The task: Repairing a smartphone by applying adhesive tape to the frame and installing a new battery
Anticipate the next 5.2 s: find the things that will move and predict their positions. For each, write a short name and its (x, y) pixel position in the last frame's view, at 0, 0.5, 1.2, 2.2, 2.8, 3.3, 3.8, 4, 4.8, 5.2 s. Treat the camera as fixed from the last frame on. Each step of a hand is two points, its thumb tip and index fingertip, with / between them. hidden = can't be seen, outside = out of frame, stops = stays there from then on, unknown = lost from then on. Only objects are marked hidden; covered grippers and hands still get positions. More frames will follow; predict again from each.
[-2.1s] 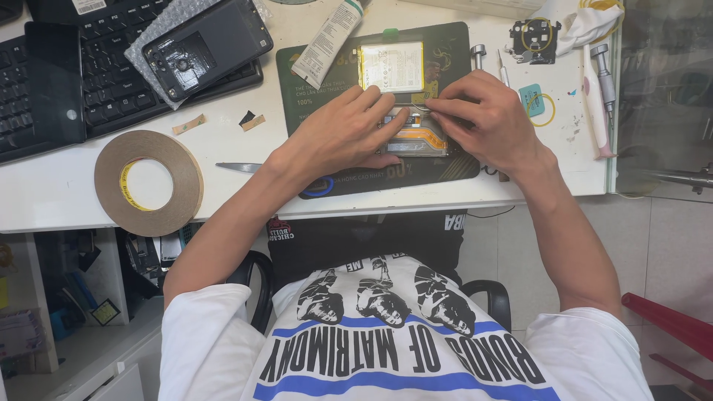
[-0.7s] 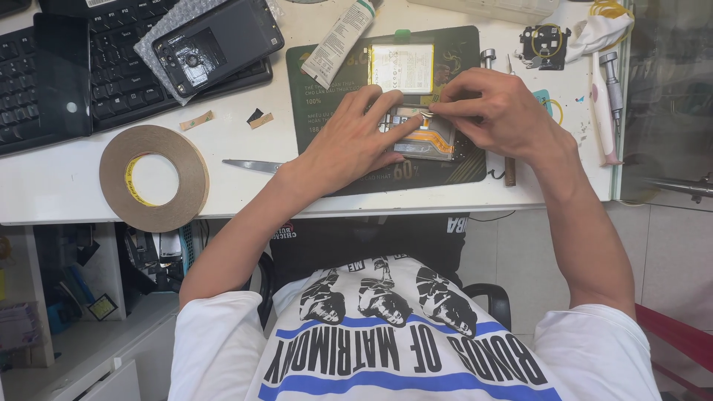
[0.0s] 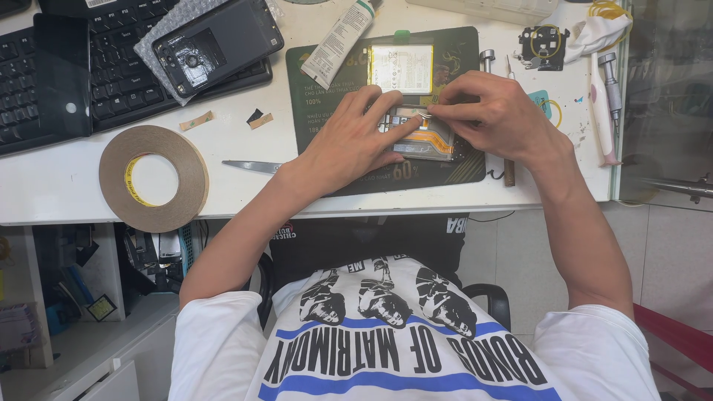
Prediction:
small metal tweezers: (430, 115) (432, 115) (430, 115) (429, 114) (422, 123) stops
left hand: (400, 156)/(416, 119) (401, 156)/(416, 119) (400, 156)/(416, 118) (401, 157)/(415, 120) (387, 158)/(396, 127) stops
right hand: (440, 111)/(432, 110) (442, 111)/(432, 110) (442, 111)/(430, 110) (439, 111)/(427, 110) (425, 122)/(419, 116) (417, 122)/(411, 116) stops

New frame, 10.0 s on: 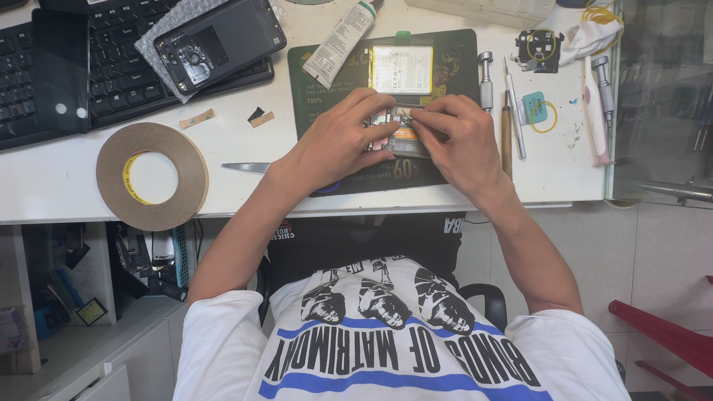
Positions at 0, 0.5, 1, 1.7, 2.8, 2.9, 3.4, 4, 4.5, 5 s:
small metal tweezers: (423, 126) (424, 127) (423, 127) (423, 127) (415, 123) (416, 122) (427, 125) (436, 140) (560, 130) (557, 130)
brown tape backing strip: (404, 113) (404, 113) (404, 113) (404, 113) (404, 113) (406, 112) (411, 111) (421, 98) (171, 101) (170, 119)
left hand: (388, 155)/(395, 129) (387, 156)/(395, 130) (387, 156)/(395, 130) (387, 156)/(395, 130) (388, 155)/(394, 129) (390, 145)/(394, 125) (392, 108)/(388, 110) (387, 91)/(388, 105) (156, 110)/(164, 128) (170, 135)/(195, 121)
right hand: (416, 119)/(409, 113) (418, 122)/(410, 114) (415, 122)/(407, 116) (413, 121)/(407, 115) (419, 120)/(412, 115) (420, 120)/(412, 115) (421, 117)/(417, 113) (436, 133)/(431, 127) (552, 114)/(549, 104) (553, 112)/(554, 99)

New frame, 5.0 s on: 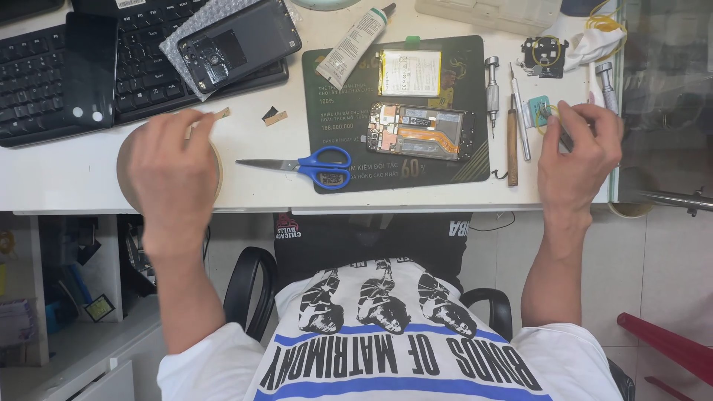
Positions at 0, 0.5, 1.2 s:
brown tape backing strip: (192, 115) (189, 131) (189, 131)
left hand: (192, 130)/(216, 117) (393, 105)/(396, 34) (397, 98)/(381, 73)
right hand: (559, 116)/(559, 103) (428, 109)/(433, 31) (423, 101)/(424, 71)

